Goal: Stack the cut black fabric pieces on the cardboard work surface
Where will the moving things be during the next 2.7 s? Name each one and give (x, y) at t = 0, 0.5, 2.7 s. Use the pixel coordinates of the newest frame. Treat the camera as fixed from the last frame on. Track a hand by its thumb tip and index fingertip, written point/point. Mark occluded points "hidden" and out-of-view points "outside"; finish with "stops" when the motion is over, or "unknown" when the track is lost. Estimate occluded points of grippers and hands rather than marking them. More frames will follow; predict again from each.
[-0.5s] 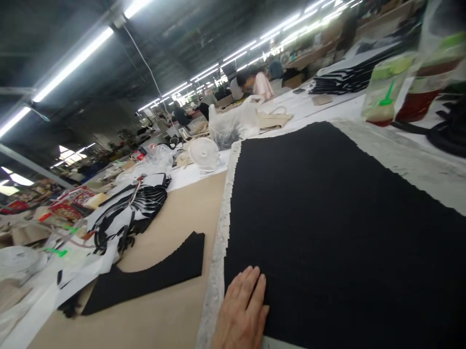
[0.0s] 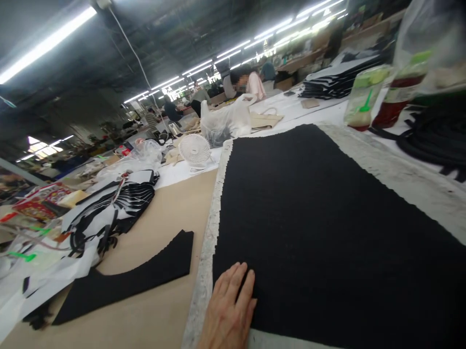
curved black fabric piece: (131, 283) (131, 283) (115, 286)
left hand: (247, 294)/(255, 272) (245, 295)/(260, 276) (163, 251)/(164, 256)

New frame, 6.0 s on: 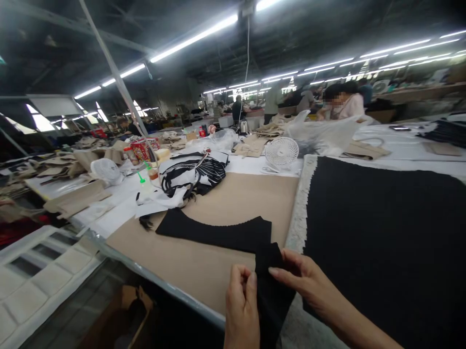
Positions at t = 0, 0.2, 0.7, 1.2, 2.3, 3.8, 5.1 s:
curved black fabric piece: (271, 301) (282, 313) (267, 308) (268, 308) (276, 320) (275, 318) (289, 317)
left hand: (254, 272)/(254, 283) (255, 281)/(260, 292) (254, 290)/(271, 298) (247, 283)/(266, 280) (248, 284)/(267, 282) (249, 283)/(264, 280) (282, 293)/(275, 269)

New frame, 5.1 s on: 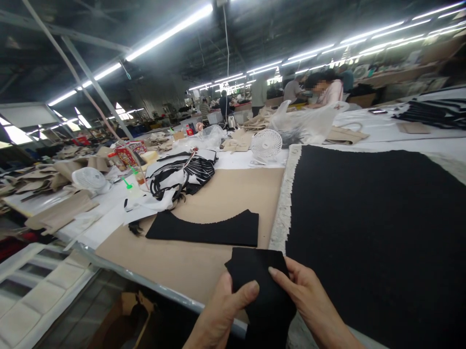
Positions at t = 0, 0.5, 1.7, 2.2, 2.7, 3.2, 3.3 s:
curved black fabric piece: (266, 301) (262, 299) (262, 298) (261, 331) (208, 306) (195, 304) (192, 305)
left hand: (256, 280)/(255, 258) (248, 264)/(252, 258) (255, 272)/(257, 260) (250, 298)/(250, 298) (212, 263)/(213, 268) (202, 265)/(210, 256) unknown
right hand: (267, 269)/(259, 261) (267, 261)/(256, 265) (264, 269)/(257, 265) (303, 321)/(279, 322) unknown

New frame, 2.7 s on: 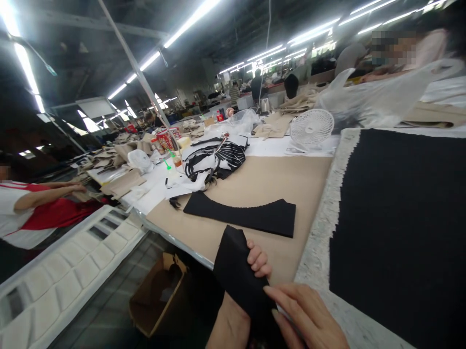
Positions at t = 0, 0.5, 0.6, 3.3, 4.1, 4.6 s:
curved black fabric piece: (244, 281) (228, 276) (226, 276) (318, 289) (250, 244) (247, 242)
left hand: (247, 245)/(249, 249) (237, 244)/(244, 238) unknown

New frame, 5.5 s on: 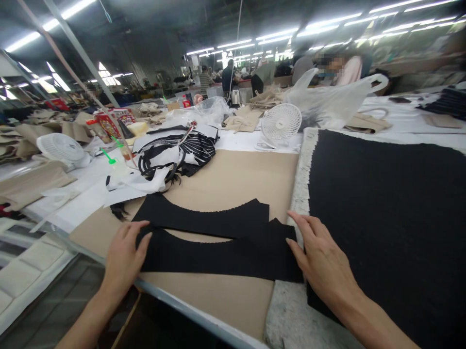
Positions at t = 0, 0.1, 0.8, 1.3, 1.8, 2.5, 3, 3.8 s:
left hand: (153, 234)/(151, 225) (175, 255)/(181, 239) (186, 271)/(197, 252) (187, 272)/(198, 255) (187, 272)/(198, 255) (187, 272)/(195, 253) (256, 291)/(269, 276) unknown
right hand: (293, 236)/(286, 216) (279, 248)/(266, 231) (249, 281)/(235, 262) (253, 281)/(239, 261) (250, 277)/(240, 263) (267, 271)/(257, 262) outside/(405, 325) outside

